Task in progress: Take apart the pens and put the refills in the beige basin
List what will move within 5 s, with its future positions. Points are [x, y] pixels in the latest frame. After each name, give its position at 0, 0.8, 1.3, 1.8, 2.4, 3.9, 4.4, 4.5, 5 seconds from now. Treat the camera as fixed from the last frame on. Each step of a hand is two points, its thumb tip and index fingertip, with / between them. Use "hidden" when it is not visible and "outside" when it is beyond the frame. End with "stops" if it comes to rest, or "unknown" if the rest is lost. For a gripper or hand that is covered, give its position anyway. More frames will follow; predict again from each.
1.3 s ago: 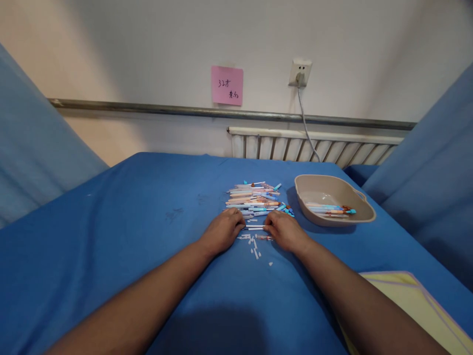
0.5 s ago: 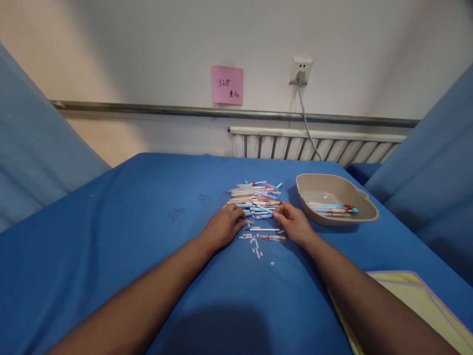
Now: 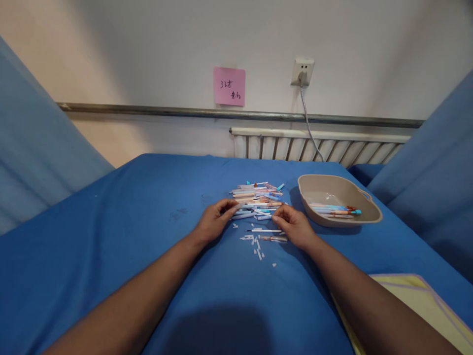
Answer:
white pen refill with pale tip section: [265, 212] [268, 215] [266, 223] [262, 216] [244, 198] [249, 205] [249, 206] [250, 205] [254, 212]
pink patterned pen barrel: [273, 239] [273, 239] [273, 239] [273, 239] [273, 239] [273, 239] [266, 234] [271, 224] [277, 208]
lavender pen rear barrel: hidden hidden hidden hidden hidden [272, 220] [260, 228] stops
left hand: [238, 208]/[239, 206] [242, 216]/[245, 213] [259, 230]/[263, 230] [257, 225]/[259, 224] [243, 211]/[243, 208] [246, 215]/[247, 213] [246, 215]/[247, 213] [246, 216]/[247, 214] [248, 221]/[250, 218]
right hand: [273, 218]/[276, 221] [274, 218]/[274, 220] [269, 219]/[265, 214] [296, 198]/[287, 200] [289, 217]/[283, 212] [276, 219]/[274, 218] [274, 235]/[270, 234] [274, 229]/[271, 225] [284, 206]/[280, 212]

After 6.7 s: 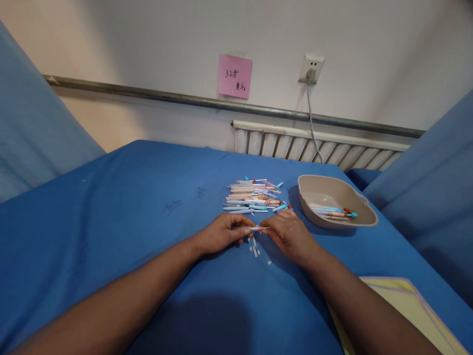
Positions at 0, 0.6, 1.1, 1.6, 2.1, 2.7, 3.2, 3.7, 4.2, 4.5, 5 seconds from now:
white pen refill with pale tip section: [251, 229] [251, 229] [250, 227] [253, 230] [252, 227] [253, 226] [256, 222] [320, 183] [318, 192] [316, 197] [316, 197]
pink patterned pen barrel: [263, 229] [264, 229] [259, 227] [261, 230] [261, 226] [270, 227] [271, 214] [343, 182] [335, 194] [332, 200] [332, 200]
left hand: [255, 232]/[258, 231] [255, 233]/[260, 231] [254, 231]/[261, 229] [254, 233]/[261, 230] [254, 233]/[259, 229] [253, 230]/[258, 228] [254, 227]/[256, 230] [320, 188]/[315, 187] [324, 196]/[320, 191] [313, 189]/[313, 188] [232, 212]/[234, 209]
right hand: [263, 231]/[260, 229] [262, 233]/[262, 233] [261, 231]/[259, 231] [260, 232]/[258, 231] [261, 229]/[260, 230] [262, 227]/[261, 221] [263, 218]/[263, 221] [256, 228]/[256, 229] [258, 228]/[248, 220] [272, 212]/[266, 213] [277, 220]/[273, 220]

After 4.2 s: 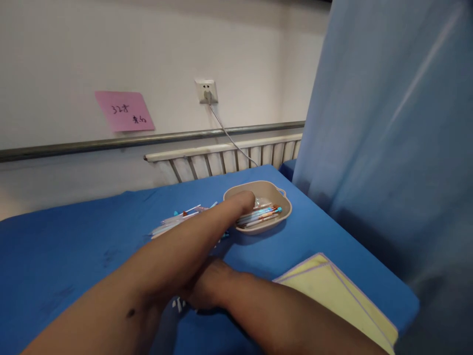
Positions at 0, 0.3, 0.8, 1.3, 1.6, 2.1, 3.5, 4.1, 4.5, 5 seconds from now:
white pen refill with dark tip: hidden hidden [190, 279] [187, 287] [193, 268] [197, 256] [197, 257] [200, 261] [201, 251] [201, 251]
lavender pen front barrel: hidden hidden hidden [166, 275] [166, 282] hidden [128, 278] outside [176, 294] [198, 291]
left hand: [256, 209]/[254, 204] [234, 212]/[237, 209] [143, 284]/[152, 274] [163, 283]/[169, 274] [161, 287]/[162, 282] [175, 263]/[180, 262] [129, 281]/[134, 282] outside [170, 308]/[181, 307] [194, 294]/[202, 294]
right hand: [173, 293]/[163, 287] [190, 262]/[188, 264] [205, 264]/[203, 265] [202, 284]/[196, 285] [205, 271]/[202, 272] [205, 259]/[206, 261] [208, 257]/[208, 260] [204, 261]/[205, 263] [205, 254]/[204, 256] [204, 254]/[204, 256]

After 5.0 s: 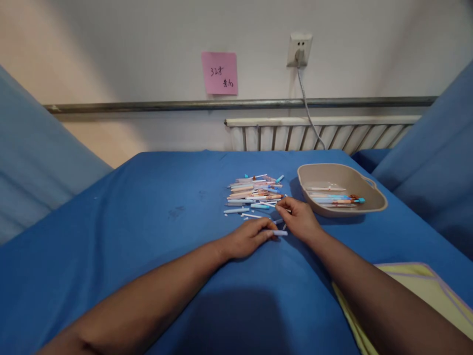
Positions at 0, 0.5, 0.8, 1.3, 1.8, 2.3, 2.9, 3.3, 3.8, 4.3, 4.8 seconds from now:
white pen refill with dark tip: [275, 204] [278, 201] [274, 207] [264, 219] [259, 230] [265, 223] [262, 228] [259, 230] [260, 209] [266, 219] [278, 208]
lavender pen front barrel: [278, 233] [241, 209] [243, 213] [240, 223] [248, 231] [255, 227] [254, 234] [252, 235] [229, 209] [250, 230] [220, 195]
left hand: [277, 234]/[280, 237] [241, 211]/[244, 213] [243, 216]/[247, 216] [249, 226]/[252, 222] [253, 234]/[259, 232] [254, 233]/[257, 235] [254, 240]/[262, 237] [253, 240]/[261, 240] [237, 214]/[240, 217] [259, 234]/[260, 242] [225, 200]/[226, 199]
right hand: [278, 208]/[276, 210] [280, 201]/[279, 204] [278, 206]/[277, 210] [268, 218]/[264, 218] [259, 229]/[253, 220] [262, 220]/[267, 226] [259, 225]/[264, 229] [256, 231]/[258, 232] [262, 214]/[261, 214] [275, 203]/[266, 214] [279, 202]/[280, 203]

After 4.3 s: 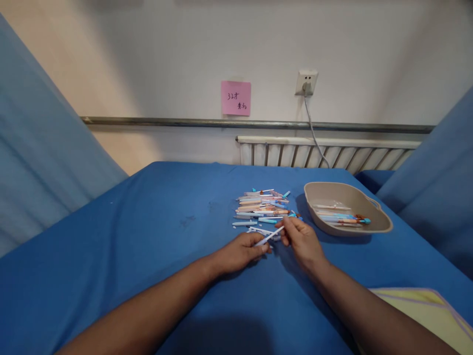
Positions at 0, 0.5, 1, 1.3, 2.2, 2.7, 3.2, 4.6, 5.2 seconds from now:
white pen refill with dark tip: [276, 232] [288, 222] [289, 221] [289, 223] [277, 232] [283, 224] [284, 224] [258, 226] [253, 226]
lavender pen front barrel: [262, 242] [230, 206] hidden hidden hidden hidden hidden hidden hidden
gray-blue pen front barrel: hidden hidden [236, 222] [243, 230] [245, 234] [251, 232] [260, 243] [252, 234] [240, 247]
left hand: [271, 246]/[270, 254] [235, 211]/[236, 210] [249, 222]/[246, 226] [258, 232]/[254, 237] [261, 239]/[257, 242] [260, 233]/[260, 242] [266, 246]/[266, 253] [258, 234]/[262, 231] [253, 230]/[260, 229]
right hand: [286, 217]/[276, 227] [290, 216]/[290, 217] [285, 220]/[284, 222] [284, 222]/[284, 224] [270, 232]/[273, 236] [277, 225]/[276, 230] [277, 225]/[277, 230] [288, 237]/[283, 233] [288, 242]/[282, 236]

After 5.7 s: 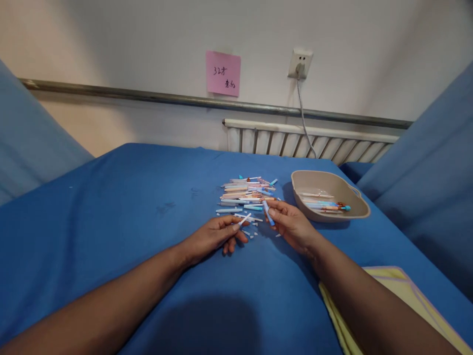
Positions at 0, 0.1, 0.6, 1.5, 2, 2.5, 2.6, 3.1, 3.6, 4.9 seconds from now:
lavender pen rear barrel: [268, 214] [267, 214] [266, 215] [267, 226] [259, 236] [255, 240] [250, 243] [249, 242] [257, 238] [251, 215]
white pen refill with dark tip: [244, 220] [245, 223] [249, 226] [251, 232] hidden hidden hidden hidden hidden hidden
gray-blue pen front barrel: [236, 228] [238, 230] [241, 232] [242, 236] [243, 241] [239, 244] [239, 246] [239, 244] [239, 240] [243, 223]
left hand: [242, 226]/[249, 226] [244, 229]/[250, 229] [246, 233]/[252, 234] [247, 240]/[254, 236] [249, 245]/[249, 245] [251, 251]/[251, 248] [250, 251]/[251, 248] [247, 248]/[250, 234] [248, 246]/[252, 224] [245, 223]/[244, 228]
right hand: [269, 212]/[263, 204] [268, 213]/[262, 204] [266, 214]/[266, 204] [258, 230]/[257, 230] [256, 241]/[253, 240] [252, 244]/[254, 246] [252, 242]/[254, 246] [248, 243]/[251, 245] [247, 242]/[249, 239] [273, 212]/[270, 206]

